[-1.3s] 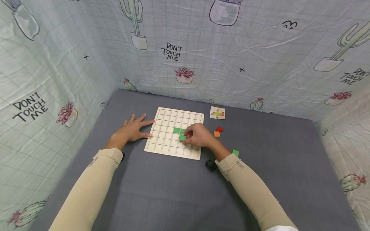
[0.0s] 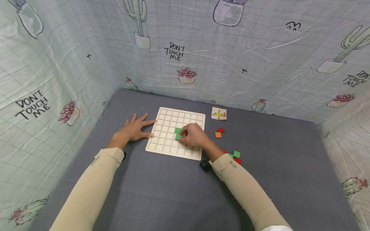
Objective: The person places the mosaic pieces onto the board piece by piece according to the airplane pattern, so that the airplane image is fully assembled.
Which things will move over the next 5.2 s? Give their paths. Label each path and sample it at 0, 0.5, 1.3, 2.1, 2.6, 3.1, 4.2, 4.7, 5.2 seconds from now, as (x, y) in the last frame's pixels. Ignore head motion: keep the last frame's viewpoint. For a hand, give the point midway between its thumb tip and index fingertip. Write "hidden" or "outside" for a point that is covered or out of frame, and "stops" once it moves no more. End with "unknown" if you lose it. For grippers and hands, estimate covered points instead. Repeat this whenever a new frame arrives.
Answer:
right hand: (178, 139) (177, 139) (176, 139) (176, 138) (176, 138) (179, 136) (216, 152) stops

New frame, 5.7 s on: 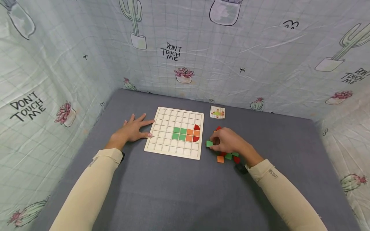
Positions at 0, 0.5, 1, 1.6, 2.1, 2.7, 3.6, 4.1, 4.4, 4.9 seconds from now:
green square mosaic tile: (209, 144) (203, 142) (198, 140) (189, 137) (183, 135) (179, 134) (173, 131) (172, 130) stops
right hand: (210, 147) (203, 145) (198, 142) (189, 139) (183, 137) (179, 137) (173, 134) (170, 132) stops

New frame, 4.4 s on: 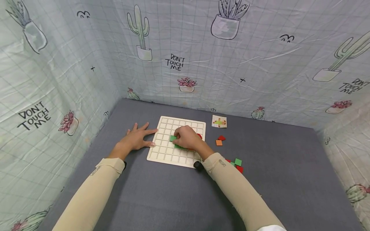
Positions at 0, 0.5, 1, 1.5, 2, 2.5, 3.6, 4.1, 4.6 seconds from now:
right hand: (172, 141) (171, 140) (172, 140) (174, 138) (194, 142) (223, 154) (237, 164) stops

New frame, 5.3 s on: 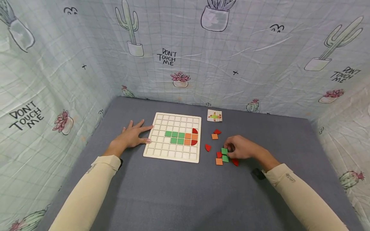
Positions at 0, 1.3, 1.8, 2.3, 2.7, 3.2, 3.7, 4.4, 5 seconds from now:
green square mosaic tile: (224, 151) (196, 144) (189, 143) (181, 140) (176, 139) (172, 139) (170, 139) stops
right hand: (225, 153) (198, 147) (190, 144) (183, 142) (176, 141) (172, 141) (170, 141) stops

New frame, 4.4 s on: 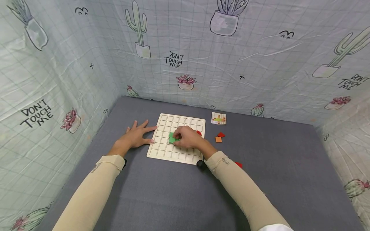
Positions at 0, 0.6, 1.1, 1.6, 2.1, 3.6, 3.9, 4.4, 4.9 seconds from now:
green square mosaic tile: (229, 161) (229, 161) (229, 161) (229, 161) (229, 161) (229, 161) (229, 162) (226, 160) (221, 154)
right hand: (172, 142) (172, 142) (171, 142) (171, 142) (171, 141) (229, 161) (228, 163) (227, 163) (222, 158)

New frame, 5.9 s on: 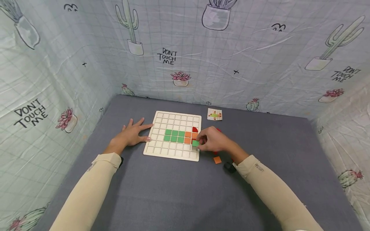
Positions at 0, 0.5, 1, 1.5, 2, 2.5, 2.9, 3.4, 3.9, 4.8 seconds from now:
green square mosaic tile: (195, 144) (187, 142) (179, 140) (174, 140) (169, 138) (164, 137) (161, 136) stops
right hand: (197, 146) (188, 144) (180, 143) (174, 143) (170, 141) (165, 139) (162, 138) (161, 138) (160, 139) (170, 134)

